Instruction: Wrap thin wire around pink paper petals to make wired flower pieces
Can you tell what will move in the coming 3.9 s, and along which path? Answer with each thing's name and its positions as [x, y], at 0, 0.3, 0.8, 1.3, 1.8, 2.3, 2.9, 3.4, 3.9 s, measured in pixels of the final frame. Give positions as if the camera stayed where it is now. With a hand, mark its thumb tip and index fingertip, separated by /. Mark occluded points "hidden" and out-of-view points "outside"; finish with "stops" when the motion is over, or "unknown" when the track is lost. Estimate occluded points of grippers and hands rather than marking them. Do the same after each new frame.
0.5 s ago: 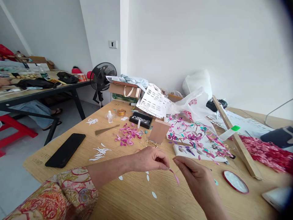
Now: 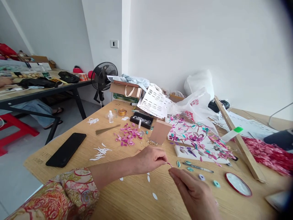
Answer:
pink thread-wrapped petal on thin wire: [170, 165] [178, 170] [176, 178] [171, 165] [172, 163] [176, 172] [165, 150] [167, 154] [172, 160]
left hand: [167, 163]/[167, 166] [171, 165]/[168, 165] [169, 171]/[170, 173] [166, 161]/[167, 166] [165, 159]/[165, 160] [169, 167]/[167, 166] [161, 147]/[159, 148] [163, 151]/[161, 153] [165, 157]/[164, 158]
right hand: [172, 175]/[168, 175] [171, 163]/[168, 167] [177, 166]/[173, 168] [169, 175]/[164, 176] [162, 167]/[160, 173] [171, 163]/[170, 169] [179, 178]/[178, 172] [161, 157]/[160, 153] [166, 157]/[166, 159]

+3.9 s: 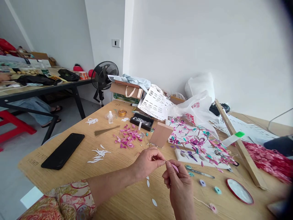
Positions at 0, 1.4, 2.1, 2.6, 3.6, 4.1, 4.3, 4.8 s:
pink thread-wrapped petal on thin wire: [174, 166] [168, 179] [173, 182] [173, 171] [179, 189] [171, 177] [180, 183] [174, 166]
left hand: [166, 162]/[165, 163] [164, 173]/[165, 177] [168, 176]/[168, 179] [167, 166]/[167, 169] [173, 180]/[172, 182] [169, 175]/[169, 180] [174, 175]/[171, 176] [169, 163]/[167, 164]
right hand: [167, 162]/[167, 164] [170, 174]/[170, 178] [177, 177]/[174, 178] [164, 184]/[161, 189] [178, 171]/[175, 174] [172, 180]/[171, 187] [174, 171]/[174, 179] [169, 170]/[167, 174]

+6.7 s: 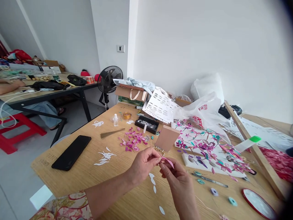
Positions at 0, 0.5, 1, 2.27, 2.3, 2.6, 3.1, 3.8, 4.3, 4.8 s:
pink thread-wrapped petal on thin wire: [168, 161] [174, 169] [180, 171] [177, 172] [177, 172] [177, 173] [173, 167] [175, 177] [181, 194] [177, 188]
left hand: [162, 158]/[161, 160] [165, 163]/[166, 165] [161, 165]/[164, 167] [167, 166]/[168, 169] [167, 166]/[168, 169] [167, 167]/[169, 169] [166, 163]/[166, 166] [169, 171]/[167, 173] [174, 184]/[172, 185] [172, 179]/[173, 184]
right hand: [161, 164]/[161, 160] [167, 164]/[167, 166] [173, 165]/[173, 168] [171, 167]/[168, 171] [171, 167]/[168, 171] [171, 168]/[169, 171] [166, 167]/[164, 168] [169, 173]/[168, 181] [180, 174]/[177, 178] [178, 186]/[174, 189]

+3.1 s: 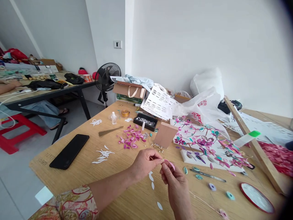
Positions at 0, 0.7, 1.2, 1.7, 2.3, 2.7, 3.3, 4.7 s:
pink thread-wrapped petal on thin wire: [170, 164] [172, 174] [178, 190] [174, 184] [172, 173] [177, 175] [179, 186] [178, 177]
left hand: [163, 160]/[163, 163] [166, 168]/[164, 169] [170, 180]/[169, 181] [169, 176]/[170, 180] [167, 168]/[167, 172] [169, 170]/[167, 172] [171, 177]/[168, 178] [169, 171]/[168, 172]
right hand: [163, 164]/[161, 165] [166, 170]/[165, 178] [177, 171]/[174, 175] [175, 183]/[171, 185] [169, 187]/[164, 189] [170, 170]/[168, 177] [176, 171]/[173, 176] [170, 175]/[168, 183]

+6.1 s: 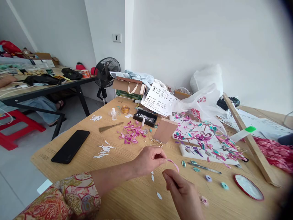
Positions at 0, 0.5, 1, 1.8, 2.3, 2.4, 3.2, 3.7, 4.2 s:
pink thread-wrapped petal on thin wire: [175, 165] [178, 169] [173, 158] [172, 159] [173, 161] [174, 163] [170, 160] [179, 178] [179, 184]
left hand: [167, 161]/[166, 163] [172, 164]/[168, 165] [165, 156]/[165, 158] [167, 157]/[164, 159] [166, 158]/[166, 160] [166, 159]/[166, 162] [163, 158]/[164, 161] [169, 169]/[168, 171] [171, 174]/[171, 177]
right hand: [165, 175]/[164, 183] [168, 165]/[167, 170] [165, 165]/[164, 167] [164, 165]/[164, 166] [168, 161]/[166, 161] [168, 161]/[167, 162] [163, 163]/[162, 166] [171, 165]/[171, 172] [176, 169]/[174, 171]

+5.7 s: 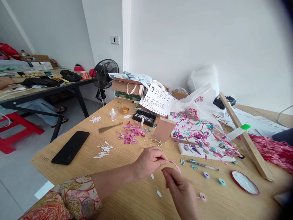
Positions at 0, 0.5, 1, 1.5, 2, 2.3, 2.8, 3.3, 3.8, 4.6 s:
pink thread-wrapped petal on thin wire: [176, 166] [179, 171] [185, 182] [179, 181] [177, 170] [185, 179] [183, 184] [176, 171] [179, 168] [173, 170]
left hand: [168, 162]/[168, 165] [170, 165]/[170, 166] [175, 173]/[175, 175] [175, 174]/[174, 178] [171, 167]/[172, 171] [176, 170]/[176, 173] [176, 175]/[175, 179] [173, 169]/[172, 173] [169, 163]/[171, 168] [173, 169]/[173, 174]
right hand: [163, 172]/[161, 177] [171, 169]/[168, 175] [179, 166]/[176, 171] [179, 174]/[176, 179] [170, 177]/[167, 183] [178, 165]/[176, 172] [181, 170]/[178, 175] [173, 176]/[170, 183] [164, 174]/[163, 184] [172, 175]/[170, 182]

